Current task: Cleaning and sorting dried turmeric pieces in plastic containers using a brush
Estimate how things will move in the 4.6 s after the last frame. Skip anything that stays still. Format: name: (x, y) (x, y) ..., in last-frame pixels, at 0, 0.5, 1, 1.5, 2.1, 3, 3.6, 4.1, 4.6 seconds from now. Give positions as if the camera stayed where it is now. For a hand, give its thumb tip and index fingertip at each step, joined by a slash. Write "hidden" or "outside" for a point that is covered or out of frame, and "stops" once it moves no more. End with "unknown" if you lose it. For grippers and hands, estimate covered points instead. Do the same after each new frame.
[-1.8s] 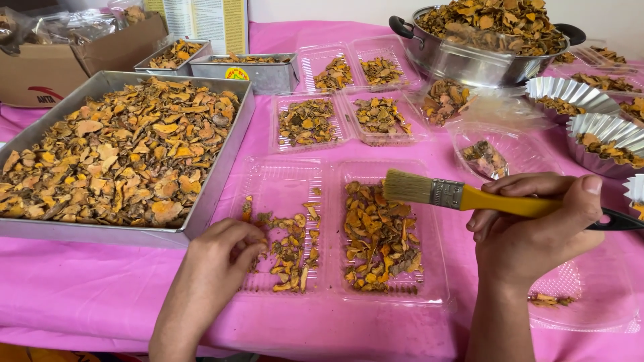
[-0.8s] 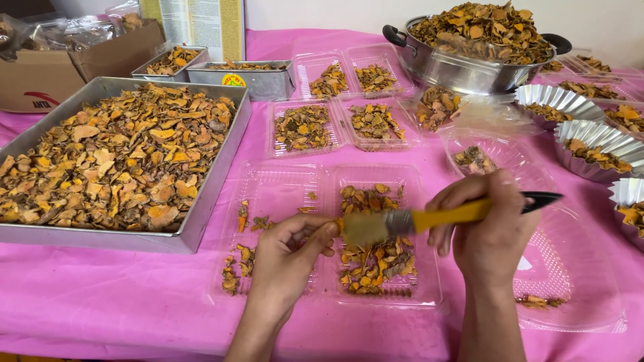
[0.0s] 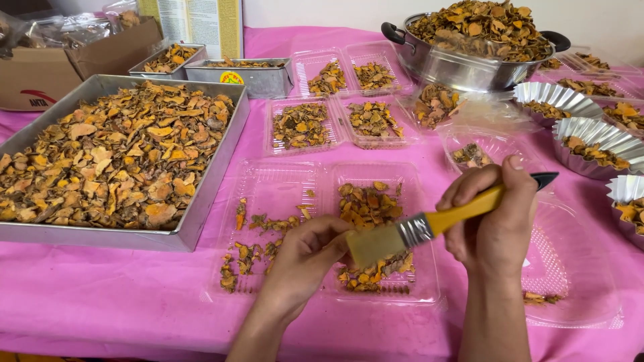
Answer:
yellow-handled paintbrush: (448, 218) (451, 212) (487, 187) (458, 194) (454, 211) (482, 196) (463, 196) (492, 191) (482, 195)
long orange turmeric piece: (240, 215) (240, 215) (240, 215) (240, 215) (240, 215) (285, 201) (316, 192) (369, 186) (375, 191)
left hand: (352, 241)/(360, 237) (354, 209)/(360, 210) (266, 217)/(271, 213) (290, 215)/(295, 215) (349, 211)/(352, 199) (237, 226)/(232, 219) (318, 202)/(319, 193) (362, 198)/(364, 187) (368, 204)/(369, 192)
right hand: (512, 159)/(464, 203) (511, 162)/(459, 198) (558, 170)/(508, 188) (517, 161)/(469, 185) (521, 166)/(457, 200) (577, 181)/(498, 192) (536, 164)/(473, 189) (586, 185)/(513, 191) (565, 168)/(499, 191)

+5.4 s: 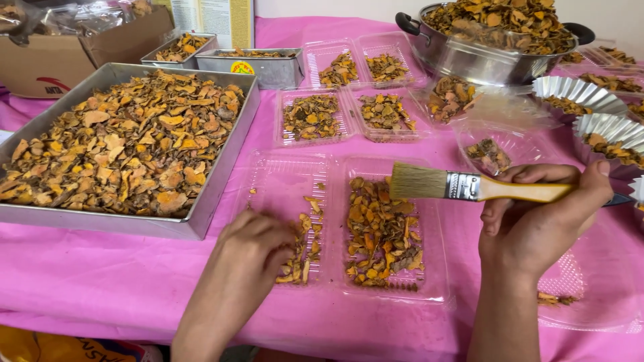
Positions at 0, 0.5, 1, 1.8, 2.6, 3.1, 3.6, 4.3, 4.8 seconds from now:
yellow-handled paintbrush: (503, 190) (499, 191) (474, 205) (505, 201) (476, 210) (471, 210) (489, 198) (506, 202) (493, 202)
small dried turmeric piece: hidden hidden hidden hidden (310, 196) (354, 216) (363, 203) hidden hidden
left hand: (292, 249)/(295, 248) (296, 254)/(306, 256) (353, 212)/(364, 203) (306, 231)/(311, 227) (305, 206)/(308, 196) (350, 212)/(352, 204) (358, 203)/(362, 191) (309, 200)/(318, 193) (302, 228)/(305, 234)
right hand: (596, 167)/(526, 186) (595, 167)/(521, 187) (557, 159)/(485, 192) (612, 196)/(526, 198) (542, 179)/(478, 206) (537, 176)/(474, 202) (573, 176)/(495, 192) (613, 183)/(521, 198) (584, 173)/(503, 196)

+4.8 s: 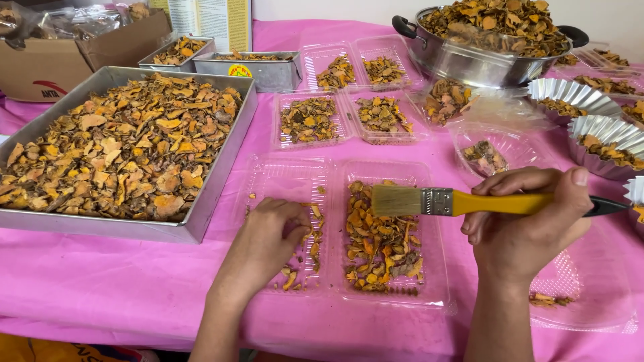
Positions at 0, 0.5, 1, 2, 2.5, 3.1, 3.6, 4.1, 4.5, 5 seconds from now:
yellow-handled paintbrush: (487, 203) (476, 208) (464, 208) (458, 211) (502, 195) (489, 196) (489, 197) (491, 198) (492, 199) (458, 217)
left hand: (300, 229)/(303, 236) (310, 232)/(318, 219) (349, 224)/(348, 209) (362, 213)/(360, 198) (382, 203)/(388, 199) (244, 255)/(253, 236) (252, 253)/(258, 248) (249, 257)/(264, 249) (247, 256)/(251, 256) (350, 221)/(352, 207)
right hand: (575, 174)/(497, 197) (552, 170)/(484, 197) (532, 166)/(468, 198) (520, 163)/(459, 199) (601, 183)/(519, 195) (587, 177)/(509, 196) (583, 176)/(509, 195) (588, 179)/(512, 198) (591, 178)/(512, 196) (522, 159)/(469, 201)

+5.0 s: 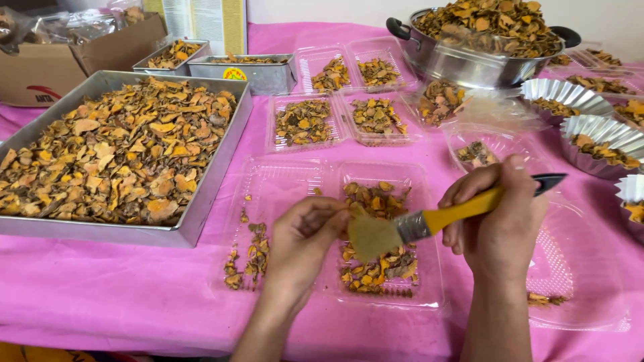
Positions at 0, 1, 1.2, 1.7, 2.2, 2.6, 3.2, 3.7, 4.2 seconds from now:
yellow-handled paintbrush: (451, 215) (462, 214) (510, 193) (487, 200) (484, 201) (486, 202) (450, 207) (508, 194) (496, 199)
left hand: (345, 221)/(347, 207) (356, 208)/(356, 193) (367, 204)/(371, 193) (285, 274)/(264, 223) (258, 236)/(272, 228) (267, 224)/(271, 213) (338, 220)/(335, 202) (384, 216)/(389, 200) (293, 245)/(322, 202)
right hand: (513, 157)/(462, 200) (513, 165)/(458, 203) (600, 181)/(521, 191) (561, 178)/(492, 196) (563, 180)/(492, 197) (563, 182)/(494, 199) (508, 162)/(453, 198) (601, 179)/(525, 194) (580, 176)/(505, 197)

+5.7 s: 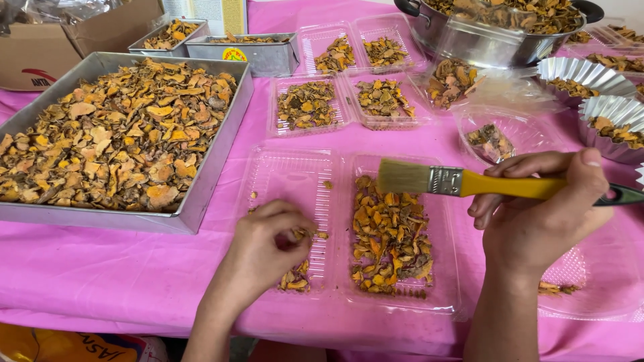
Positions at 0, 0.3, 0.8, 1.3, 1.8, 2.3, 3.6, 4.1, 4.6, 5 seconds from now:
yellow-handled paintbrush: (501, 186) (479, 189) (485, 183) (481, 200) (523, 181) (515, 181) (512, 185) (508, 185) (501, 185) (492, 188)
small dried turmeric piece: (299, 233) (300, 220) (359, 187) (362, 181) hidden hidden hidden hidden hidden hidden
left hand: (304, 242)/(317, 232) (309, 230)/(313, 211) (357, 205)/(351, 180) (357, 192)/(351, 171) (395, 211)/(398, 194) (313, 232)/(311, 223) (315, 184)/(326, 189) (335, 210)/(322, 226) (343, 191)/(345, 184) (354, 192)/(357, 179)
right hand: (586, 157)/(512, 181) (547, 149)/(485, 179) (560, 143)/(493, 174) (556, 149)/(488, 189) (636, 174)/(550, 179) (627, 168)/(541, 181) (620, 166)/(533, 182) (617, 161)/(532, 182) (592, 154)/(515, 177) (587, 158)/(506, 181)

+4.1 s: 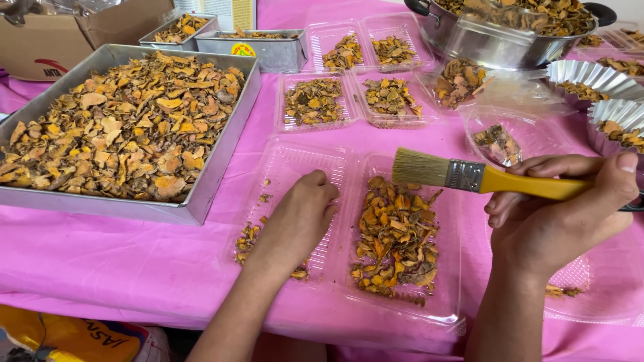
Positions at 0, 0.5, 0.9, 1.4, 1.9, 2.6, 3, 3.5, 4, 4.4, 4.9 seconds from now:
yellow-handled paintbrush: (515, 184) (508, 184) (499, 186) (501, 202) (534, 184) (524, 182) stops
left hand: (340, 206)/(327, 222) (349, 187)/(351, 180) (360, 188)/(363, 175) (363, 187)/(366, 174) (409, 327)/(411, 282) (292, 271)/(282, 225) (220, 257)/(240, 237) (270, 262)/(274, 226) (260, 224)/(283, 212) (267, 239)/(290, 220) (290, 224)/(291, 232)
right hand: (626, 161)/(539, 182) (601, 155)/(522, 176) (596, 157)/(513, 180) (623, 170)/(506, 197) outside/(566, 184) (610, 178)/(562, 180) (605, 179)/(560, 179) (603, 181)/(561, 181) (615, 185)/(565, 184) stops

